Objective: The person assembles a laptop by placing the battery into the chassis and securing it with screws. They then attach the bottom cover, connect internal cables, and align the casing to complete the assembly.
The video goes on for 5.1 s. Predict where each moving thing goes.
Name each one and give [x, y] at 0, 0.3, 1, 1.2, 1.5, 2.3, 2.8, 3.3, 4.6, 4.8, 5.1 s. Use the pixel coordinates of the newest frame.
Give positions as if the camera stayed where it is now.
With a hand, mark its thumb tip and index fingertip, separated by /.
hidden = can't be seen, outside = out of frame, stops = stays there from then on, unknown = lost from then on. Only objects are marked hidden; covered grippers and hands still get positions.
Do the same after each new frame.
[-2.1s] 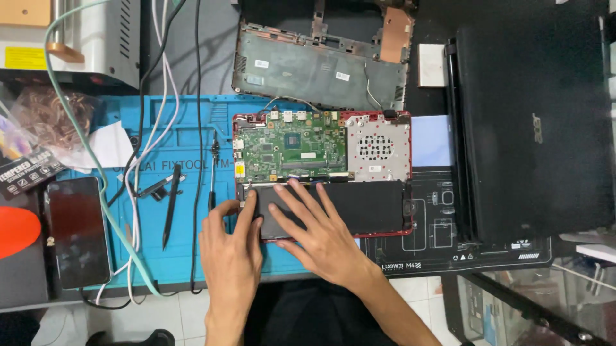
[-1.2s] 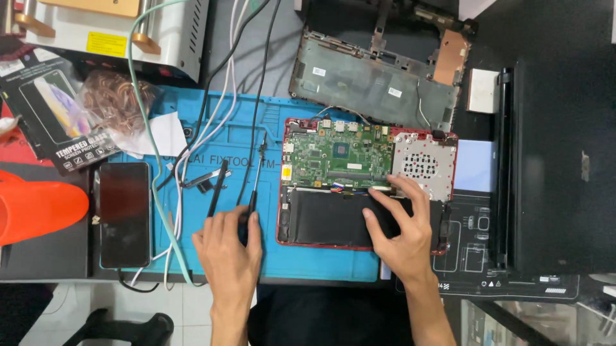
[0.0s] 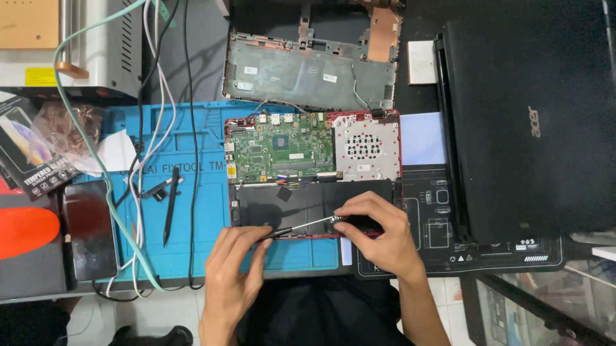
black-handled screwdriver: [293, 229] [295, 230] [297, 231] [298, 231] [298, 232] [302, 231] [304, 233] [304, 233] [280, 239] [276, 240] [271, 241]
left hand: [267, 241]/[265, 229] [270, 241]/[266, 230] [269, 242]/[271, 229] [266, 243]/[271, 230] [264, 247]/[272, 233] [276, 244]/[274, 233] [279, 245]/[275, 235] [280, 245]/[276, 235] [251, 248]/[249, 240] [246, 250]/[243, 241] [243, 254]/[238, 242]
right hand: [337, 227]/[343, 213] [340, 228]/[342, 212] [340, 227]/[342, 217] [338, 227]/[339, 218] [341, 220]/[341, 214] [347, 215]/[349, 214] [339, 222]/[344, 217] [338, 223]/[345, 219] [350, 214]/[369, 192] [347, 216]/[364, 194] [341, 219]/[356, 197]

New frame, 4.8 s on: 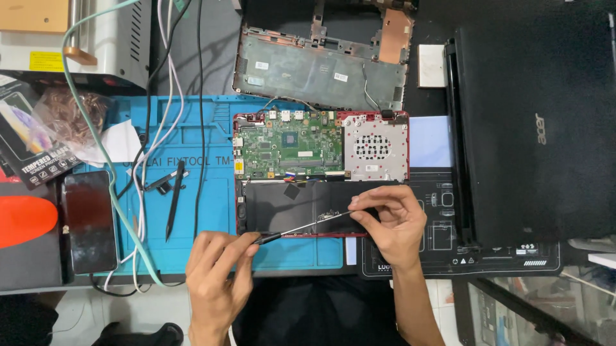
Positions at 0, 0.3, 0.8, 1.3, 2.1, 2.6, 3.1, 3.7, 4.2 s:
black-handled screwdriver: [283, 235] [277, 236] [210, 214] [203, 207] [213, 207] [214, 207] [221, 200] [210, 214] [254, 245]
left hand: [253, 243]/[251, 234] [251, 247]/[247, 234] [191, 237]/[190, 215] [182, 234]/[178, 212] [206, 238]/[179, 223] [193, 248]/[206, 213] [196, 243]/[194, 226] [186, 231]/[175, 222] [217, 251]/[213, 244]
right hand: [355, 214]/[373, 193] [349, 217]/[365, 196] [314, 220]/[320, 190] [278, 245]/[268, 216] [277, 242]/[267, 214] [277, 243]/[266, 214] [276, 243]/[267, 214] [278, 243]/[271, 210] [320, 246]/[325, 232]

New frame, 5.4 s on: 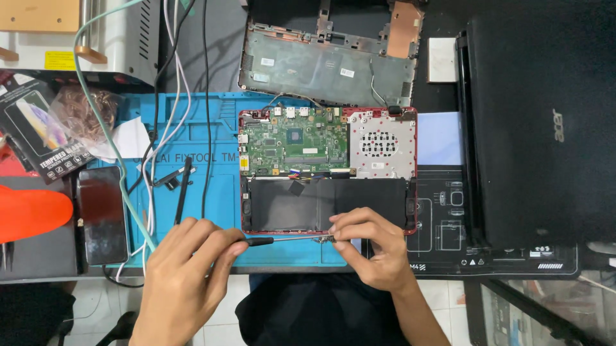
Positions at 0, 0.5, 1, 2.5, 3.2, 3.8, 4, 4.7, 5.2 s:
black-handled screwdriver: [273, 240] [275, 239] [270, 237] [382, 191] hidden hidden hidden hidden hidden
left hand: [243, 244]/[235, 238] [245, 244]/[237, 236] [237, 242]/[231, 237] [347, 214]/[359, 193] [402, 226]/[413, 204] [426, 212]/[434, 186] [432, 215]/[440, 190] [449, 222]/[449, 207] [421, 205]/[421, 188]
right hand: [334, 242]/[340, 234] [355, 223]/[349, 224] [353, 220]/[351, 217] [395, 206]/[419, 181] [394, 205]/[417, 181] [397, 207]/[415, 189] [402, 201]/[419, 185] stops

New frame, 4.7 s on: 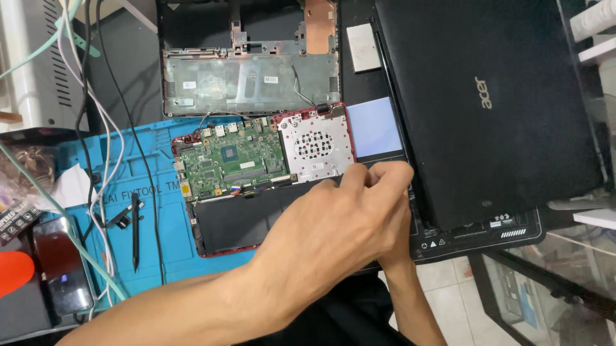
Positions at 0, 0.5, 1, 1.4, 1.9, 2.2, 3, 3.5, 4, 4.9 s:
black-handled screwdriver: hidden hidden [191, 198] [135, 233] [143, 229] [161, 223] hidden hidden hidden [195, 212]
left hand: [372, 212]/[370, 198] [348, 200]/[344, 183] [184, 217]/[167, 213] [122, 254]/[107, 255] [116, 269]/[120, 243] [136, 267]/[140, 250] [294, 213]/[293, 199] [340, 212]/[334, 197] [370, 200]/[358, 193] [171, 226]/[164, 221]
right hand: [348, 197]/[366, 176] [348, 197]/[360, 174] [338, 203]/[344, 179] [280, 232]/[272, 202] [280, 230]/[274, 200] [285, 231]/[278, 208] [343, 212]/[342, 202] [359, 217]/[365, 189] [356, 212]/[376, 186] [333, 216]/[337, 184]

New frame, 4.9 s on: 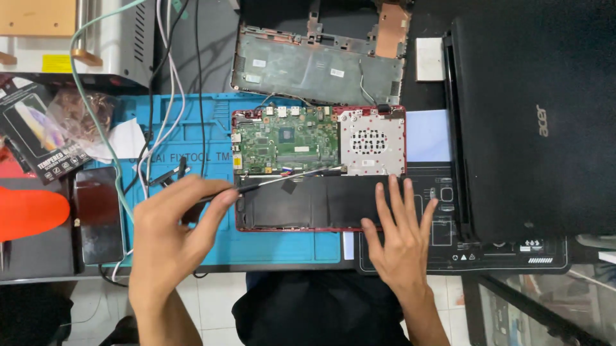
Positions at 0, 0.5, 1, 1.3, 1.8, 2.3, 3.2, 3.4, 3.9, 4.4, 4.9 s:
black-handled screwdriver: [258, 185] [188, 225] [209, 221] [211, 221] [239, 221] [271, 234] [272, 234] [271, 235] [271, 236] [271, 234] [175, 203]
left hand: [234, 194]/[227, 188] [167, 236]/[165, 232] [187, 233]/[185, 230] [191, 233]/[188, 229] [219, 231]/[216, 228] [251, 241]/[248, 228] [251, 242]/[249, 229] [250, 242]/[247, 229] [251, 243]/[247, 230] [252, 243]/[247, 230] [172, 223]/[166, 221]
right hand: [368, 218]/[378, 188] [276, 270]/[270, 223] [281, 262]/[280, 215] [342, 249]/[370, 208] [346, 229]/[368, 189] [328, 233]/[330, 216] [321, 237]/[323, 224] [320, 237]/[322, 227] [320, 237]/[321, 229] [320, 232]/[319, 225] [336, 209]/[336, 181]

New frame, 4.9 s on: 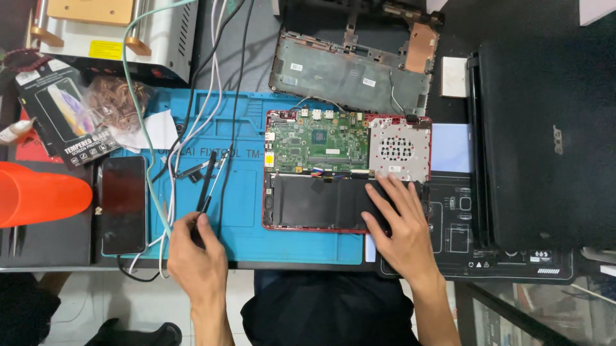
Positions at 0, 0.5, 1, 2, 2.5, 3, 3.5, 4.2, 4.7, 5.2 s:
laptop bottom cover: [354, 57] [354, 57] [354, 57] [355, 31] [352, 36] [349, 39] [367, 127] [352, 220] [327, 206] [340, 170]
left hand: [204, 218]/[197, 216] [206, 211]/[199, 214] [274, 89]/[262, 66] [264, 32]/[277, 43] [261, 38]/[275, 47] [251, 61]/[267, 68] [256, 147]/[270, 142] [222, 213]/[211, 169] [243, 215]/[229, 184] [260, 168]/[254, 137]
right hand: [367, 213]/[369, 185] [380, 213]/[381, 193] [444, 101]/[454, 82] [419, 117]/[415, 108] [415, 138]/[425, 97] [421, 140]/[419, 119] [467, 168]/[454, 148] [443, 256]/[452, 242] [434, 222]/[428, 192] [426, 187]/[437, 161]

